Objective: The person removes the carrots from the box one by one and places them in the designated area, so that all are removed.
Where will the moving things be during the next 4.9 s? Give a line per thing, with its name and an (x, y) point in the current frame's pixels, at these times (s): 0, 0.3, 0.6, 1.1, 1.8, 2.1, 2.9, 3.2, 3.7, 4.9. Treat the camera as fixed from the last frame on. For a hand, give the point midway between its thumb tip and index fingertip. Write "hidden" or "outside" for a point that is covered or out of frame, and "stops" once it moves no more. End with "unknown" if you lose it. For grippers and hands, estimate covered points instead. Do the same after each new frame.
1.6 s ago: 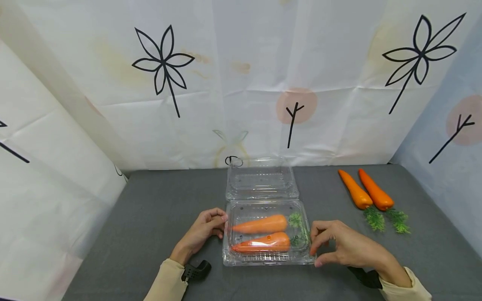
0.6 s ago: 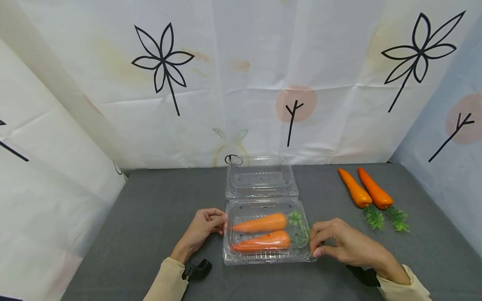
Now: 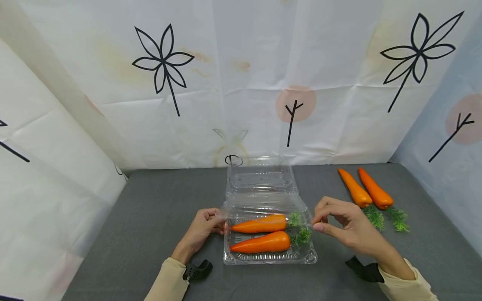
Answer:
dark orange carrot: (266, 243) (266, 243) (266, 243) (266, 243) (266, 243) (266, 243) (266, 243) (266, 245) (267, 246) (316, 195)
right hand: (314, 227) (310, 187) (303, 163) (302, 160) (305, 164) (310, 166) (272, 239) (269, 247) (270, 250) (324, 204)

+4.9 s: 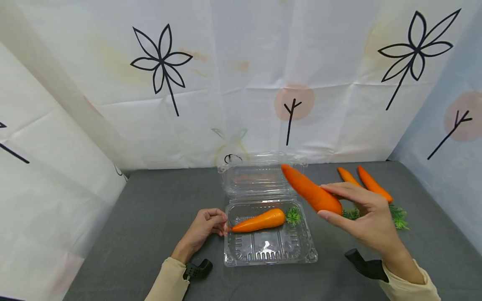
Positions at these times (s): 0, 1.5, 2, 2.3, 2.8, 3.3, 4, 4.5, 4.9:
dark orange carrot: (315, 193) (336, 187) (335, 187) (332, 184) stops
light orange carrot: (264, 221) (264, 221) (264, 221) (264, 221) (264, 221) (264, 226) (265, 230) (289, 196) (331, 169)
right hand: (323, 202) (339, 189) (339, 186) (330, 186) (278, 223) (271, 232) (270, 235) (299, 208) (336, 180)

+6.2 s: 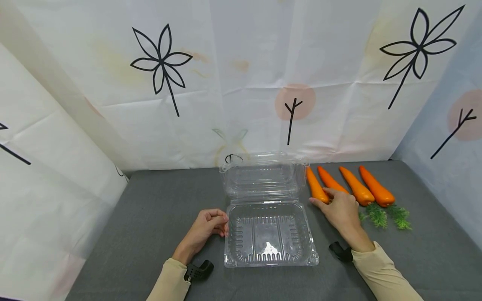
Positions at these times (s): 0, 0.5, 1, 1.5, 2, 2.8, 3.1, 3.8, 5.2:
clear plastic clamshell box: (269, 220) (269, 220) (269, 220) (269, 220) (269, 228) (269, 233) (269, 233) (231, 242) (179, 189)
right hand: (317, 194) (318, 193) (313, 186) (307, 186) (310, 202) (306, 220) (307, 225) (271, 234) (207, 185)

